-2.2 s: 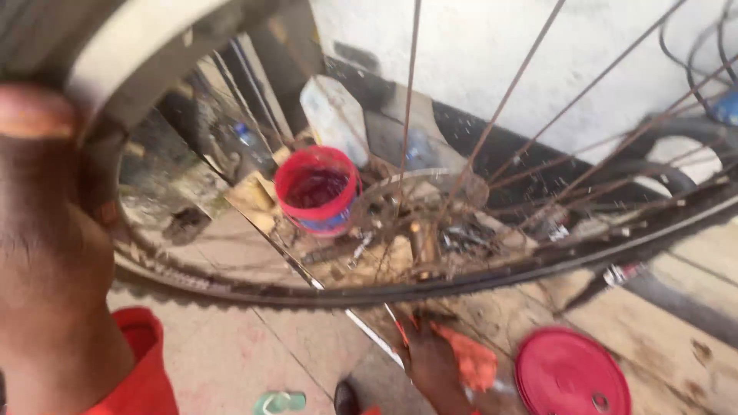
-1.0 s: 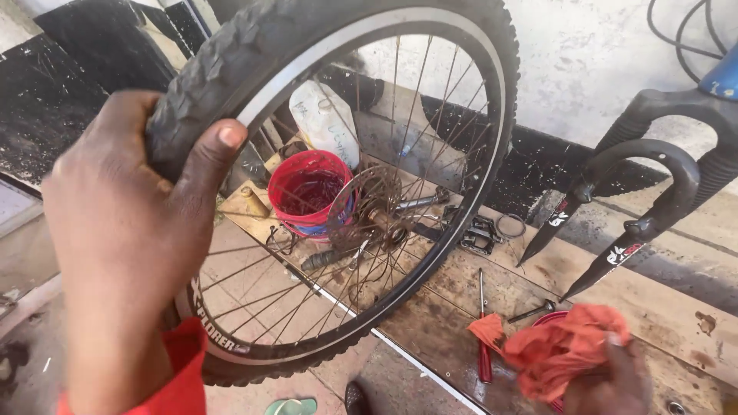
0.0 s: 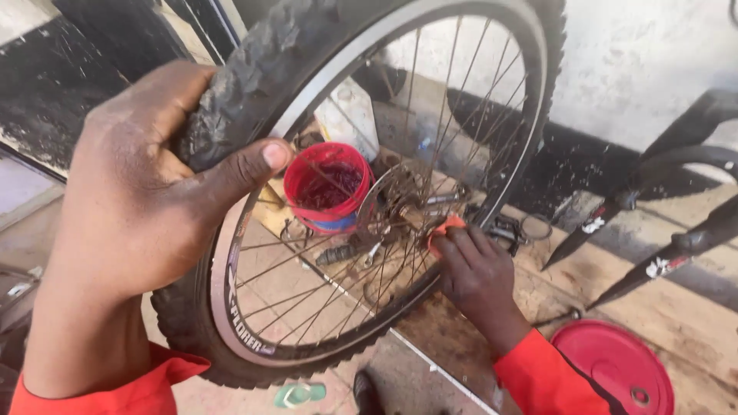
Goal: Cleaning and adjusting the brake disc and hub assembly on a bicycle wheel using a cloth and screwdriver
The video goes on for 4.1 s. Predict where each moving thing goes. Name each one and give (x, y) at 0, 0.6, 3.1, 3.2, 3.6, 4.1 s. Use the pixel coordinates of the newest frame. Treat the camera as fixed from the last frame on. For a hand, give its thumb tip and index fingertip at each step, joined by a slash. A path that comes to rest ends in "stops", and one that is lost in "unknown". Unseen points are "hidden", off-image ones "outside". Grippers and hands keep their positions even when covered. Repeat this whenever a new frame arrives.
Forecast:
bicycle wheel with knobby tire and brake disc: (392, 205) (402, 199) (375, 243) (371, 248) (369, 235) (381, 258)
orange cloth rag: (447, 231) (436, 286) (392, 333) (387, 341) (383, 337) (415, 340)
left hand: (288, 142)/(244, 125) (312, 140)/(262, 132) (220, 299)/(162, 229) (212, 295)/(154, 236) (222, 294)/(156, 229) (192, 308)/(173, 266)
right hand: (455, 249)/(435, 238) (457, 243)/(449, 243) (414, 296)/(411, 298) (411, 295)/(418, 292) (420, 287)/(416, 290) (439, 288)/(443, 266)

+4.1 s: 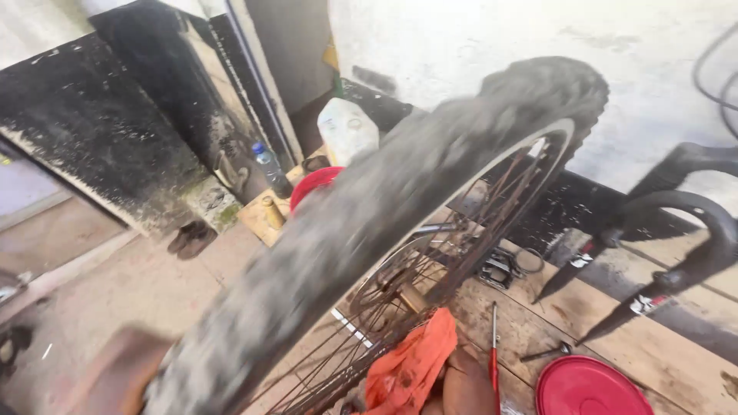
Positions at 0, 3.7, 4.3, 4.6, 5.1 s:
bicycle wheel with knobby tire and brake disc: (390, 277) (398, 297) (419, 280) (412, 287) (422, 275)
orange cloth rag: (413, 363) (409, 373) (423, 376) (416, 382) (463, 353)
left hand: (221, 307)/(202, 270) outside/(169, 263) (257, 362)/(245, 291) (208, 337)/(223, 264) (253, 316)/(239, 223)
right hand: (438, 315)/(442, 295) (437, 358)/(429, 339) (457, 347)/(444, 329) (454, 353)/(446, 336) (494, 348)/(480, 340)

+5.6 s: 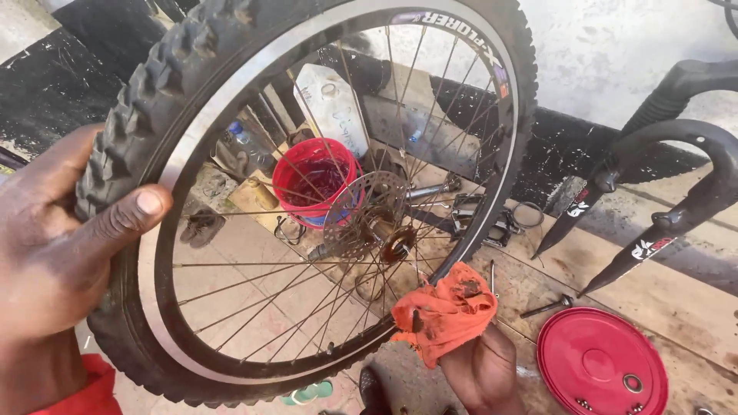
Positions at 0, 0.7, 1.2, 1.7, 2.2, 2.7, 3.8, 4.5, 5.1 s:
bicycle wheel with knobby tire and brake disc: (367, 217) (360, 207) (356, 202) (360, 207) (358, 213) (335, 214) (336, 218) (341, 206) (334, 201)
orange cloth rag: (445, 311) (447, 307) (466, 312) (481, 307) (416, 253) (414, 253) (413, 333) (390, 236) (404, 288)
left hand: (168, 190)/(174, 140) (165, 147)/(172, 116) (160, 140)/(163, 131) (156, 152)/(157, 130) (162, 166)/(152, 165) (173, 190)/(149, 204) (164, 183)/(159, 178) (153, 167)/(150, 156) (158, 188)/(150, 199)
right hand: (480, 311)/(452, 282) (489, 293)/(459, 271) (525, 310)/(498, 270) (529, 305)/(498, 265) (426, 269)/(410, 246) (408, 266)/(397, 235) (436, 278)/(420, 268) (412, 260)/(386, 237) (408, 254)/(384, 237)

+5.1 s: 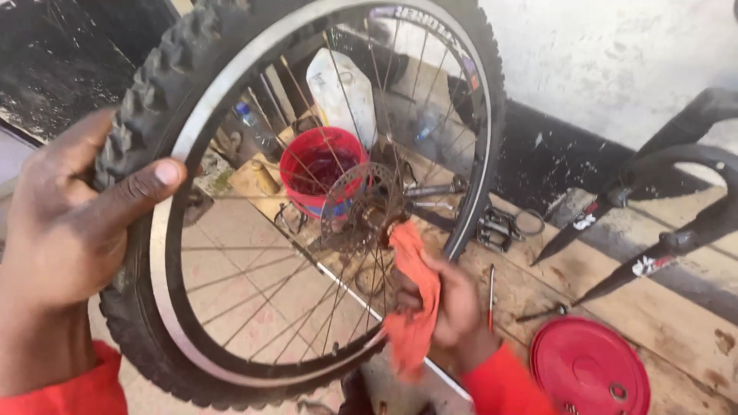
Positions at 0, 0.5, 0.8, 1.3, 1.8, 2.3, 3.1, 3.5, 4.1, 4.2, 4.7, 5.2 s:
bicycle wheel with knobby tire and brake disc: (362, 207) (362, 218) (363, 217) (348, 218) (350, 221) (339, 231) (327, 243) (329, 244) (331, 250) (334, 250) (347, 257) (344, 271)
orange cloth rag: (413, 297) (435, 310) (418, 299) (414, 254) (407, 246) (417, 316) (411, 265) (399, 341) (423, 307) (425, 292) (419, 347) (441, 284)
left hand: (184, 182)/(172, 192) (178, 173)/(177, 160) (177, 171)/(165, 168) (181, 180)/(144, 205) (189, 180)/(138, 210) (196, 195)/(145, 221) (200, 241)/(143, 268) (205, 229)/(173, 249) (210, 235)/(180, 246) (211, 230)/(170, 254) (261, 268)/(227, 267) (271, 276)/(251, 213)
right hand: (419, 263)/(396, 243) (457, 272)/(438, 258) (412, 261)/(412, 259) (401, 242)/(408, 243) (422, 256)/(400, 245) (422, 251)/(407, 248) (431, 257)/(409, 258) (429, 261)/(415, 252) (416, 270)/(419, 259) (416, 276)/(418, 260) (438, 268)/(435, 263) (439, 276)/(445, 272)

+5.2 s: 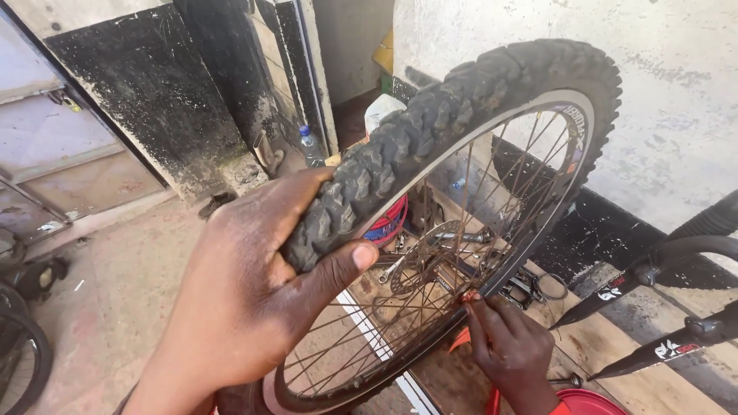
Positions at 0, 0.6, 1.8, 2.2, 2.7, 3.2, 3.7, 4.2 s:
bicycle wheel with knobby tire and brake disc: (424, 257) (435, 252) (432, 252) (447, 264) (463, 281) (462, 286) (476, 282) (469, 269)
orange cloth rag: (467, 314) (468, 342) (458, 358) (448, 366) (469, 359) (451, 371) (471, 361) (459, 362)
left hand: (374, 246)/(356, 200) (393, 242)/(363, 214) (385, 242)/(360, 207) (396, 254)/(368, 214) (414, 280)/(395, 219) (421, 277)/(400, 196) (434, 279)/(414, 196) (422, 263)/(405, 187)
right hand: (465, 306)/(472, 303) (472, 303)/(470, 306) (477, 299)/(477, 324) (483, 305)/(481, 313) (479, 310)/(477, 318) (487, 307)/(494, 309) (487, 316)/(488, 313) (487, 308)/(485, 311)

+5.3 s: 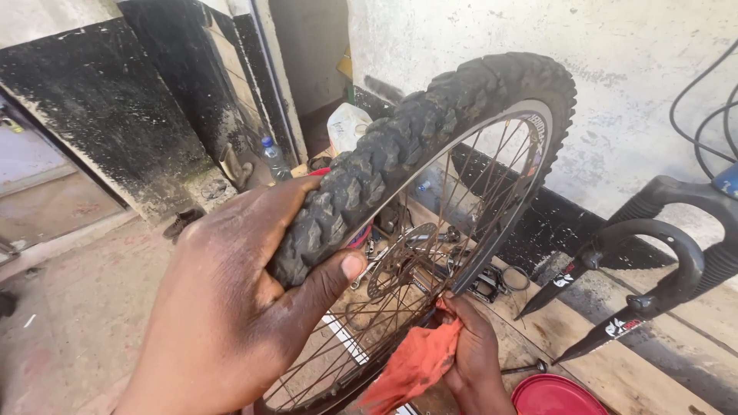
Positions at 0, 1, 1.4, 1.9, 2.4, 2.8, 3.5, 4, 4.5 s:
bicycle wheel with knobby tire and brake disc: (404, 261) (388, 267) (363, 250) (366, 232) (362, 224) (359, 220) (378, 221) (375, 228) (387, 231)
orange cloth rag: (417, 357) (420, 338) (433, 361) (443, 363) (459, 346) (453, 344) (507, 312) (437, 341) (439, 352)
left hand: (358, 258)/(338, 183) (345, 265)/(321, 201) (280, 214)/(270, 207) (237, 159)/(235, 160) (234, 140)/(241, 128) (235, 136)/(240, 130) (261, 144)/(261, 137) (261, 160)/(263, 143) (275, 158)/(249, 178)
right hand: (449, 297)/(448, 305) (445, 293)/(444, 300) (464, 318)/(448, 309) (463, 343)/(460, 321) (465, 332)/(483, 310) (453, 334)/(457, 321) (516, 303)/(528, 303) (491, 318)/(493, 310) (472, 392)/(484, 367)

